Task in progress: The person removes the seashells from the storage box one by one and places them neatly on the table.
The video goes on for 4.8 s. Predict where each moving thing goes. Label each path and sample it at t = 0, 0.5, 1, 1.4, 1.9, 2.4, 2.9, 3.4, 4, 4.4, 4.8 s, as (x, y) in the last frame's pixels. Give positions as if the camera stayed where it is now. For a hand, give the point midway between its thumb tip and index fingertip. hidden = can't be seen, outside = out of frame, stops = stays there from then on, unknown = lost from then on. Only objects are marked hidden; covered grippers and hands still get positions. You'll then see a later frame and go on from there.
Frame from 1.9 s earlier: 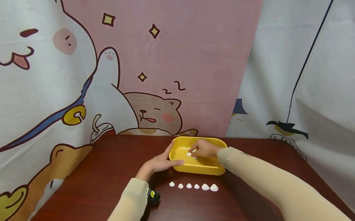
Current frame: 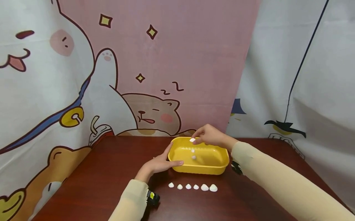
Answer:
medium white seashell: (192, 140) (205, 151) (218, 174) (224, 185) (224, 188) stops
right hand: (196, 142) (209, 153) (221, 176) (227, 189) (227, 192) (226, 191) (225, 190) (211, 153) (196, 151) (195, 158) (197, 160)

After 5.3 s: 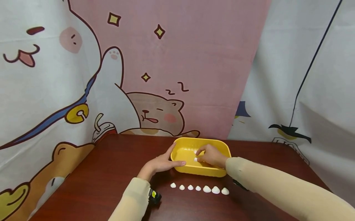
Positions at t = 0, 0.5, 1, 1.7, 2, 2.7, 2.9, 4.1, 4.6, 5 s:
small white seashell: (196, 160) (195, 160) (194, 160) (194, 161) (196, 158) (219, 160) (226, 165) (233, 192) stops
right hand: (200, 159) (199, 161) (197, 162) (198, 163) (200, 160) (223, 163) (230, 168) (237, 194) (236, 194) (225, 159)

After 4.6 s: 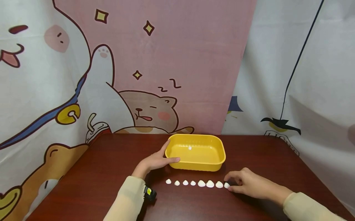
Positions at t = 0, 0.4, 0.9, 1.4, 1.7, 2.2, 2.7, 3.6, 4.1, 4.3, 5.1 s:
tiny white seashell: (190, 148) (190, 148) (190, 148) (190, 148) (190, 148) (189, 153) (189, 153) (188, 153) (188, 154) stops
right hand: (229, 187) (217, 154) (198, 143) (195, 149) (194, 152) (194, 154) (194, 153) (192, 156) stops

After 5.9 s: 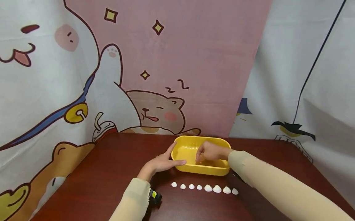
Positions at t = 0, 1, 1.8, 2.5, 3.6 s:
tiny white seashell: (198, 163) (242, 173) (244, 193) stops
right hand: (202, 161) (247, 174) (251, 193) (248, 194) (247, 194)

